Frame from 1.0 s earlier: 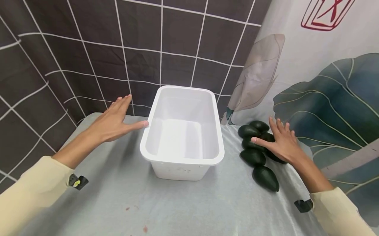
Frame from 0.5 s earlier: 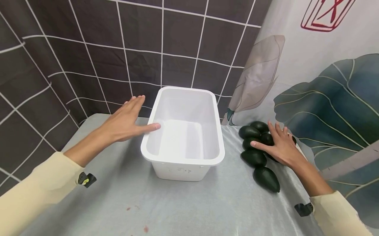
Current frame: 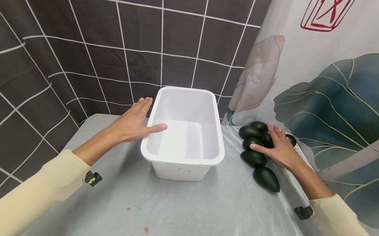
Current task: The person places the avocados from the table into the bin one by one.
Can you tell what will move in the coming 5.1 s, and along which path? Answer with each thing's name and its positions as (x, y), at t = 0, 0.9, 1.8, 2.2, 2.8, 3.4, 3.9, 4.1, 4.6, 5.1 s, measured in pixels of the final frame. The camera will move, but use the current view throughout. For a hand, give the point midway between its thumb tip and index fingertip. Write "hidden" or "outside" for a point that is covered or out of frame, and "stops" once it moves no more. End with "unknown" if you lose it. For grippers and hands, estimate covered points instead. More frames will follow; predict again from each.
dark green avocado: (266, 179) (266, 179) (266, 179) (266, 179) (266, 179) (266, 179) (265, 179) (265, 179) (266, 178) (264, 170)
left hand: (159, 111) (167, 112) (170, 113) stops
right hand: (266, 134) (264, 143) (267, 157) (272, 158) (274, 167) (273, 177) (272, 178) (272, 178) (272, 176) (271, 169)

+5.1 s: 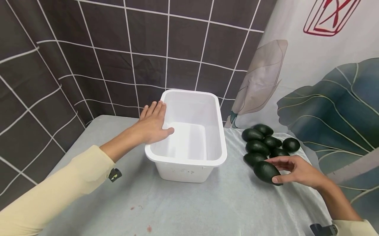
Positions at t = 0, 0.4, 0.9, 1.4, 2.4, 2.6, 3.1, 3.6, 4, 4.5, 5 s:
dark green avocado: (267, 172) (264, 166) (261, 158) (257, 150) (253, 139) (252, 138) (249, 134) (245, 129) (243, 126) (245, 122) (241, 116)
right hand: (274, 171) (270, 165) (267, 156) (264, 150) (259, 137) (257, 136) (255, 133) (251, 128) (249, 125) (251, 121) (247, 114)

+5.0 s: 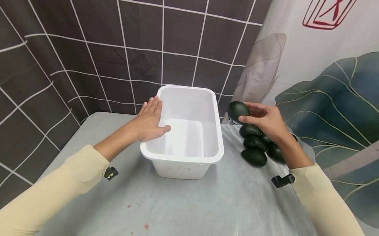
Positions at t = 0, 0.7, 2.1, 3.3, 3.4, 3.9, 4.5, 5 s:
dark green avocado: (239, 112) (234, 109) (224, 101) (215, 94) (214, 93) (210, 92) (206, 92) (174, 122)
right hand: (245, 111) (242, 108) (229, 99) (219, 92) (218, 92) (214, 91) (211, 90) (211, 91)

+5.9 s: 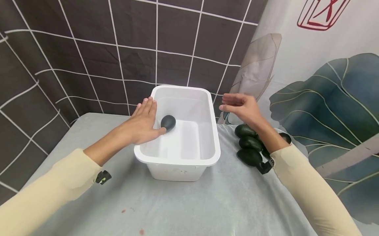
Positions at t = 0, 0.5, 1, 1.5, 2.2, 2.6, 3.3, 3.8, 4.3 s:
right hand: (225, 101) (236, 112) (242, 120) (248, 127) (251, 136) (251, 141) (253, 145) (256, 149) (257, 152)

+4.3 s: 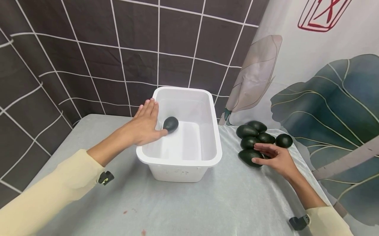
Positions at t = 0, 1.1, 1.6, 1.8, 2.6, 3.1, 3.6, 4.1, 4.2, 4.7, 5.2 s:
dark green avocado: (250, 158) (251, 158) (251, 155) (251, 153) (250, 149) (249, 147) (250, 147) (249, 146) (249, 146) (248, 142) (245, 135)
right hand: (258, 153) (252, 159) (252, 157) (253, 155) (252, 151) (251, 148) (252, 148) (251, 147) (250, 147) (250, 143) (247, 136)

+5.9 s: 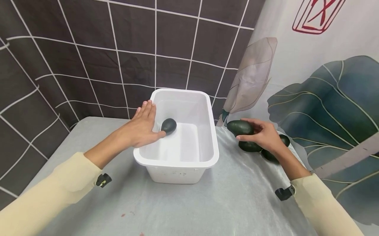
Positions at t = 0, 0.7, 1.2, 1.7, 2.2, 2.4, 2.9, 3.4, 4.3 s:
dark green avocado: (240, 128) (236, 121) (236, 117) (234, 111) (231, 109) (230, 107) (226, 103) (221, 99) (213, 98)
right hand: (242, 128) (238, 122) (238, 118) (235, 113) (233, 110) (231, 108) (228, 104) (223, 100) (215, 99)

